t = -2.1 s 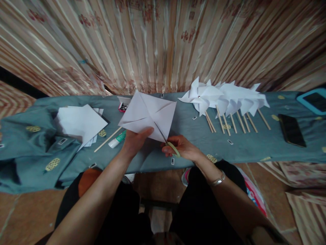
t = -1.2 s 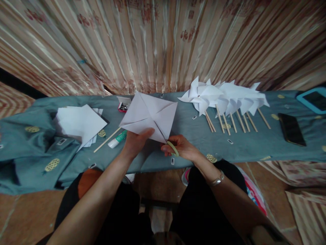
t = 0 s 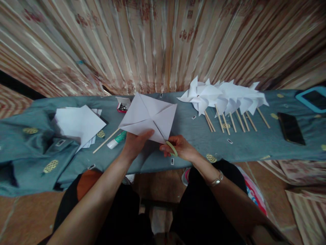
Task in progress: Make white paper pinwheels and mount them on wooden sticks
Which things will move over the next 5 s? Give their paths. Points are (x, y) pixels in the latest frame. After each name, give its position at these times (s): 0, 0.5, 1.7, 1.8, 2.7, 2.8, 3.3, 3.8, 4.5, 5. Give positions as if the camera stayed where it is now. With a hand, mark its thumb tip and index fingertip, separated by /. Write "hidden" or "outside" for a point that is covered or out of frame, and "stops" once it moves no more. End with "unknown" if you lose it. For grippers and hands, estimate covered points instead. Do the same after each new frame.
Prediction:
white paper square with diagonal cuts: (150, 118) (150, 118) (148, 120) (152, 124) (157, 131) stops
green-handled scissors: (167, 142) (167, 142) (185, 133) (187, 132) (189, 123) (190, 124) (190, 127) (195, 128) stops
left hand: (154, 129)/(149, 121) (155, 130)/(149, 120) (153, 128)/(147, 118) (157, 132)/(152, 122) (159, 144)/(164, 136) (162, 145)/(165, 137) (163, 149)/(165, 138) (162, 152)/(162, 140) stops
right hand: (157, 151)/(162, 152) (156, 151)/(162, 151) (182, 140)/(184, 132) (186, 135)/(189, 127) (191, 131)/(194, 126) (192, 131)/(195, 127) (191, 132)/(194, 129) (168, 128)/(172, 115) (176, 122)/(173, 114) (160, 130)/(154, 124)

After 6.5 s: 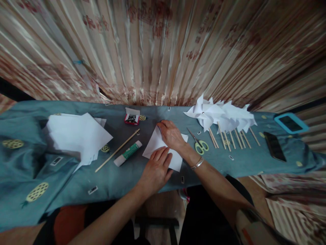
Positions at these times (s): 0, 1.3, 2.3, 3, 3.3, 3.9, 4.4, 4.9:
green and white glue stick: (129, 152) (129, 152) (129, 152) (135, 153) (168, 141) (170, 146) (183, 137) (186, 137)
translucent glue stick cap: (118, 161) (118, 161) (118, 161) (122, 158) (155, 138) (157, 153) (138, 148) hidden
left hand: (171, 170)/(172, 156) (173, 171)/(173, 156) (173, 170)/(174, 158) (172, 170)/(172, 164) (163, 163)/(165, 148) (161, 155)/(160, 148) (140, 151)/(142, 144) (141, 151)/(144, 139)
right hand: (162, 129)/(156, 125) (161, 133)/(156, 127) (167, 147)/(162, 144) (142, 153)/(137, 150) (168, 147)/(168, 140) (169, 150)/(167, 144) (185, 132)/(182, 136) (187, 135)/(184, 138)

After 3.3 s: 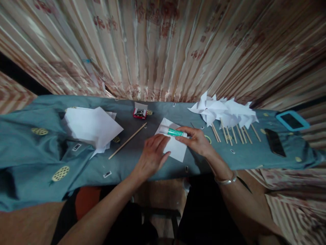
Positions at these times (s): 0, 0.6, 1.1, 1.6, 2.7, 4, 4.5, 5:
green and white glue stick: (175, 133) (177, 136) (189, 128) (192, 129) (185, 128) (180, 130) (179, 131) (178, 132)
translucent glue stick cap: (162, 129) (166, 142) (147, 139) hidden (134, 142) stops
left hand: (171, 152)/(172, 138) (168, 145)/(166, 139) (149, 141)/(150, 135) (149, 142)/(153, 130) (174, 159)/(177, 146) stops
right hand: (175, 138)/(174, 132) (176, 139)/(174, 135) (191, 124)/(188, 129) (193, 127)/(189, 130) (181, 130)/(183, 131) (175, 134)/(178, 134) (175, 136)/(177, 136) (174, 137)/(176, 136)

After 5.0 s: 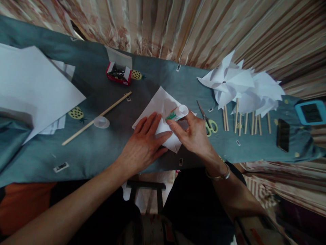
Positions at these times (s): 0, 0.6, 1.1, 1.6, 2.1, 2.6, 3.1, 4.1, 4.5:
green and white glue stick: (176, 114) (178, 115) (180, 113) (182, 108) (200, 100) (181, 112) (177, 118) (166, 127) (167, 126)
translucent glue stick cap: (101, 122) (101, 122) (101, 122) (101, 122) (101, 122) (99, 122) (112, 123) (140, 133) (140, 133)
left hand: (164, 148)/(172, 133) (164, 149)/(171, 133) (164, 149)/(171, 134) (164, 148)/(171, 134) (159, 145)/(165, 122) (107, 129)/(107, 108) (115, 128)/(119, 118) (145, 138)/(144, 126) (145, 140)/(145, 127)
right hand: (168, 121)/(172, 119) (170, 122)/(173, 118) (172, 120)/(176, 120) (175, 114)/(177, 111) (198, 98)/(193, 101) (182, 114)/(177, 110) (180, 121)/(174, 114) (168, 134)/(167, 122) (167, 134)/(167, 122)

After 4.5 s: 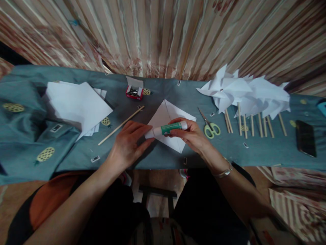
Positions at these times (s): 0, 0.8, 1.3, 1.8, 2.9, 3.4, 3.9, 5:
green and white glue stick: (170, 128) (166, 132) (146, 129) (120, 116) stops
translucent glue stick cap: (149, 133) (151, 138) (135, 137) (111, 124) stops
left hand: (153, 138)/(153, 129) (156, 141)/(156, 133) (141, 137)/(140, 133) (119, 124)/(112, 118) (166, 149)/(168, 141) (168, 144)/(169, 138) (168, 142)/(169, 141) (169, 138)/(172, 135)
right hand: (169, 133)/(170, 125) (165, 138)/(165, 130) (165, 136)/(164, 125) (178, 126)/(176, 119) (184, 127)/(180, 126) (184, 139)/(177, 134) (186, 143)/(178, 136) (176, 132)/(175, 132)

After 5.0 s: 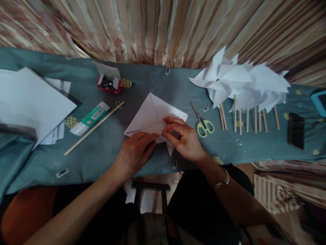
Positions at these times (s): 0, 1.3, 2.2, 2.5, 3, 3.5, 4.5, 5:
left hand: (155, 142)/(159, 138) (154, 137)/(158, 137) (153, 136)/(158, 136) (153, 136)/(158, 136) (155, 141)/(157, 137) (155, 141)/(157, 139) (141, 134)/(148, 131) (160, 156)/(158, 151)
right hand: (164, 133)/(162, 134) (165, 132)/(162, 133) (167, 133)/(156, 127) (165, 135)/(156, 127) (164, 136)/(156, 128) (162, 138)/(153, 126) (180, 125)/(179, 115) (176, 138)/(176, 124)

